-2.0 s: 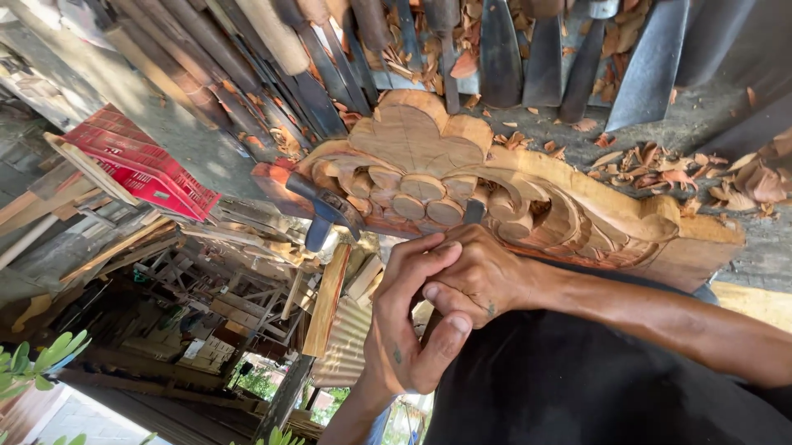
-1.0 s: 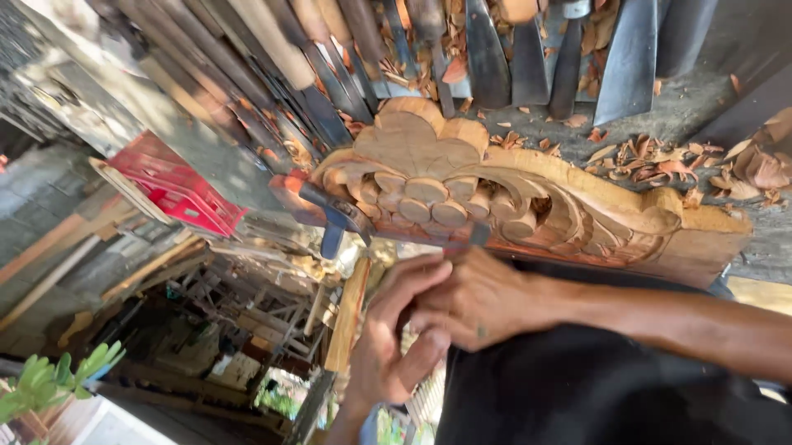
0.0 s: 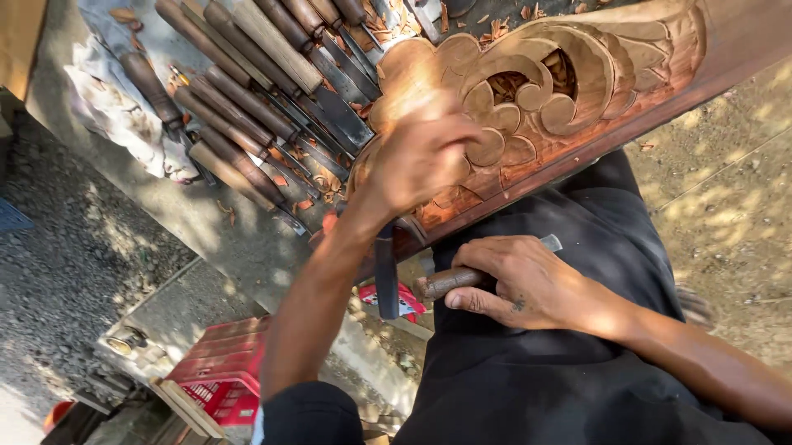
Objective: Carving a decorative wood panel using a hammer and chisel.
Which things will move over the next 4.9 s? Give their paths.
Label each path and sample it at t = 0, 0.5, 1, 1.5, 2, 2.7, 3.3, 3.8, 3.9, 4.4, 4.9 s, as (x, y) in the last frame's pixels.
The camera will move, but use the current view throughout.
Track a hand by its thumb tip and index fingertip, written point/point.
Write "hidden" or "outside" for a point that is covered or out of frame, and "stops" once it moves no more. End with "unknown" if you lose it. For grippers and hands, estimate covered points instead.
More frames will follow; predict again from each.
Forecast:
claw hammer: (386, 266) (423, 273) (403, 275) (417, 250) (428, 245) (443, 298) (421, 261) (420, 284) (414, 301) (420, 289) (470, 269)
narrow chisel with brown wooden handle: (476, 272) (443, 211) (462, 181) (475, 181) (486, 176) (482, 179) (526, 187) (513, 174) (517, 178) (519, 199) (536, 190)
left hand: (457, 146)/(465, 134) (422, 254)/(388, 242) (404, 260)/(386, 248) (415, 250)/(398, 245) (430, 251)/(409, 251) (435, 257)/(423, 264) (431, 242)/(411, 239) (436, 253)/(406, 256) (430, 251)/(401, 257) (434, 262)/(418, 264) (457, 264)/(446, 277)
right hand: (450, 307)/(461, 276) (426, 248)/(437, 208) (443, 218)/(455, 175) (461, 220)/(464, 176) (472, 219)/(475, 174) (476, 220)/(482, 176) (516, 215)/(523, 173) (504, 214)/(510, 178) (512, 215)/(514, 181) (513, 246)/(511, 203) (548, 226)/(519, 199)

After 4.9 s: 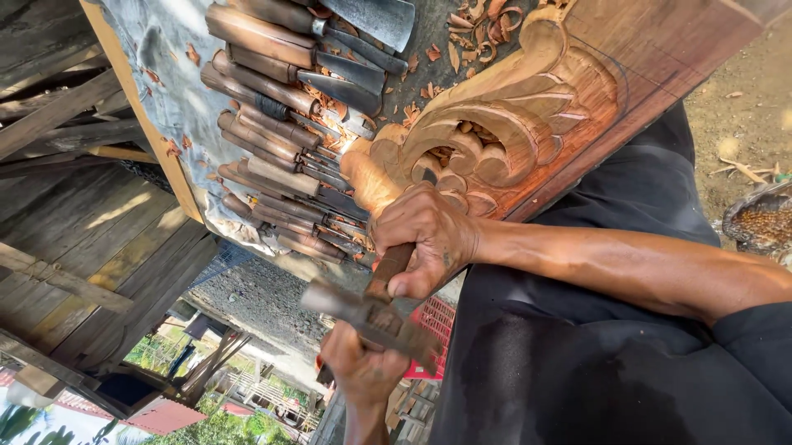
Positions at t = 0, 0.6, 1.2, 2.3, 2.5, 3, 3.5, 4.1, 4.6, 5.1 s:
claw hammer: (368, 324) (338, 352) (409, 299) (384, 319) (380, 329) stops
narrow chisel with brown wooden handle: (398, 253) (399, 285) (393, 263) (378, 307) (362, 316) outside (296, 47) (262, 220) stops
chisel with black-wrapped handle: (272, 108) (272, 108) (272, 108) (272, 108) (272, 108) (272, 108) (272, 108) (272, 108) (295, 100) (271, 193)
left hand: (375, 316)/(356, 330) (357, 320)/(347, 331) (385, 333)/(384, 333) (368, 353)/(357, 357) (399, 421)/(401, 416) outside outside outside outside unknown
right hand: (395, 290)/(397, 259) (390, 335)/(394, 294) (434, 262)/(447, 191) (428, 272)/(428, 229) (421, 277)/(424, 234) outside (373, 10)/outside (374, 155)/(356, 104) (319, 132)/(289, 116) (295, 235)/(295, 217)

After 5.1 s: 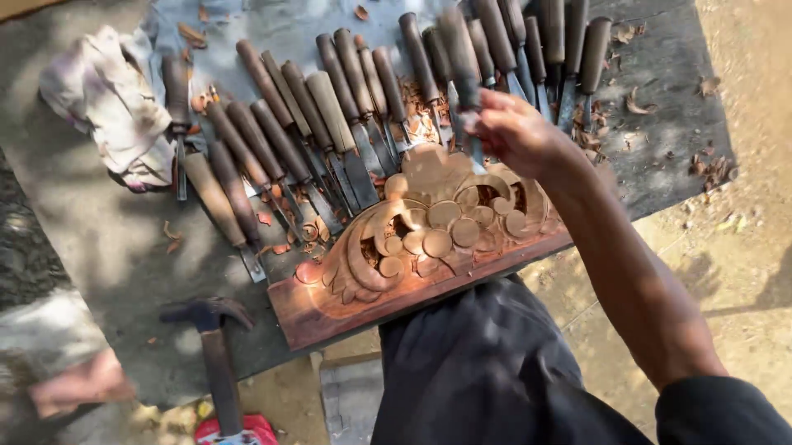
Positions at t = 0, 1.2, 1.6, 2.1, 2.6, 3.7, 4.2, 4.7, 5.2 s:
chisel with black-wrapped handle: (467, 89) (552, 240) (552, 243) (555, 244) (553, 244) (556, 246) (547, 248) stops
right hand: (480, 121)/(471, 115) (596, 231)/(567, 242) (597, 224)/(578, 239) (594, 228)/(578, 244) (589, 226)/(571, 240) (589, 231)/(574, 248) (581, 230)/(568, 249) (582, 222)/(569, 241) (581, 221)/(568, 239)

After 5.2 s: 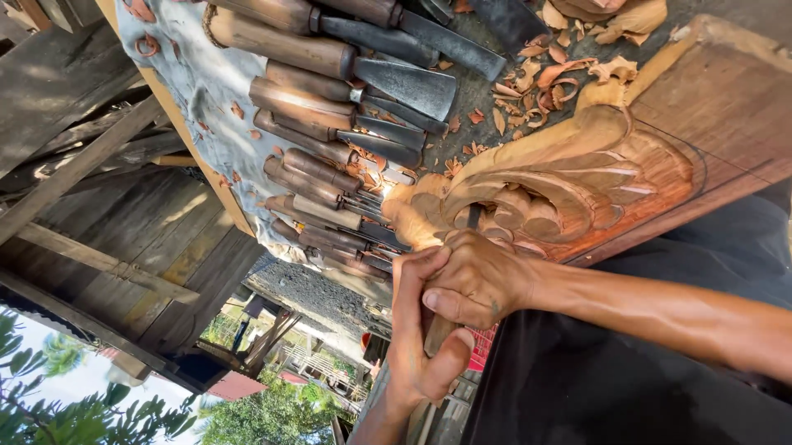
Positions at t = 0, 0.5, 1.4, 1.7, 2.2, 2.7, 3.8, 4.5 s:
chisel with black-wrapped handle: (448, 303) (448, 301) (527, 259) (610, 324) (763, 323) outside (308, 131) (323, 140)
left hand: (459, 345)/(434, 254) (461, 342)/(437, 257) (424, 346)/(419, 330) (412, 322)/(401, 313) (453, 282)/(430, 262) (470, 278)/(456, 263) (408, 357)/(402, 345) (400, 318)/(397, 320)
right hand: (432, 305)/(463, 301) (433, 304)/(457, 305) (486, 314)/(476, 250) (535, 352)/(549, 328) (653, 368)/(676, 336) (772, 347)/(747, 290) (301, 167)/(270, 147) (385, 25)/outside

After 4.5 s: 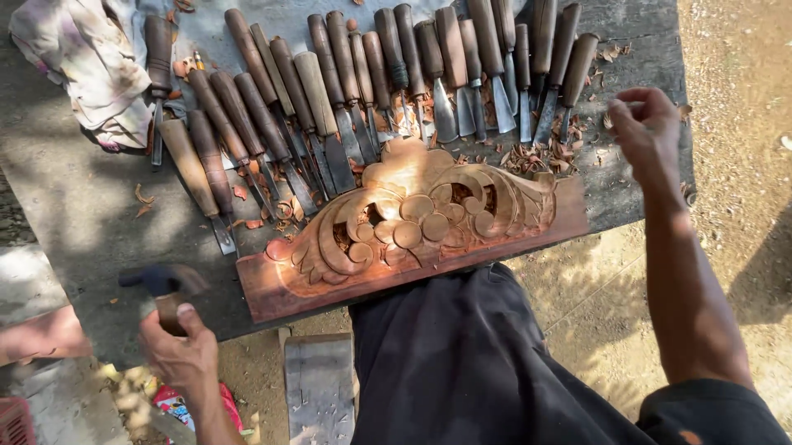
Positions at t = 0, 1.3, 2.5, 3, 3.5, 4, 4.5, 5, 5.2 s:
claw hammer: (168, 299) (173, 365) (178, 348) (175, 319) (171, 323) (162, 345) (164, 342) (179, 343) (177, 337)
narrow chisel with brown wooden handle: (523, 77) (523, 77) (523, 77) (523, 77) (523, 77) (510, 91) (524, 109) (571, 193) (561, 177)
left hand: (189, 309)/(167, 315) (158, 362)/(186, 345) (176, 346)/(199, 335) (166, 342)/(186, 337) (171, 332)/(190, 320) (158, 351)/(180, 338) (160, 348)/(183, 334) (174, 346)/(193, 333) (175, 343)/(194, 328)
right hand: (611, 102)/(616, 95) (470, 149)/(474, 146) unknown

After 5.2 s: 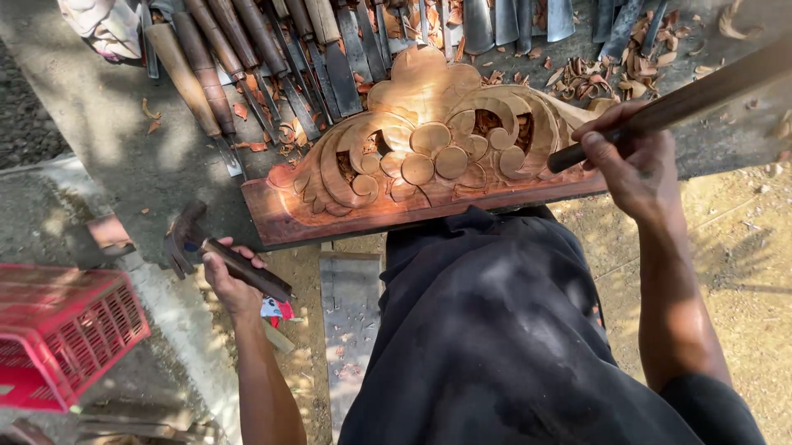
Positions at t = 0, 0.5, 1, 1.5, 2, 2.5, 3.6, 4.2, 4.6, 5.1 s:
claw hammer: (210, 250) (232, 248) (466, 209) (564, 223) (410, 191) (428, 148) (571, 124) (473, 130) (511, 151) (487, 119)
narrow chisel with brown wooden handle: (668, 109) (632, 110) (598, 87) hidden hidden hidden hidden (497, 88) (518, 110) (513, 110)
left hand: (206, 257)/(226, 242) (271, 238)/(265, 235) (449, 236)/(429, 215) (517, 247)/(516, 200) (608, 176)/(655, 116) (533, 146)/(557, 85) (535, 128)/(590, 45) (464, 144)/(504, 102) (463, 173)/(495, 116) (518, 133)/(514, 106)
right hand: (589, 135)/(602, 123) (545, 159)/(555, 146) (517, 131)/(527, 111) (509, 144)/(513, 115) (518, 153)/(517, 132) (516, 179)/(510, 161) (499, 146)/(486, 128) (480, 142)/(486, 126) (491, 153)/(493, 132) (477, 162)/(482, 148)

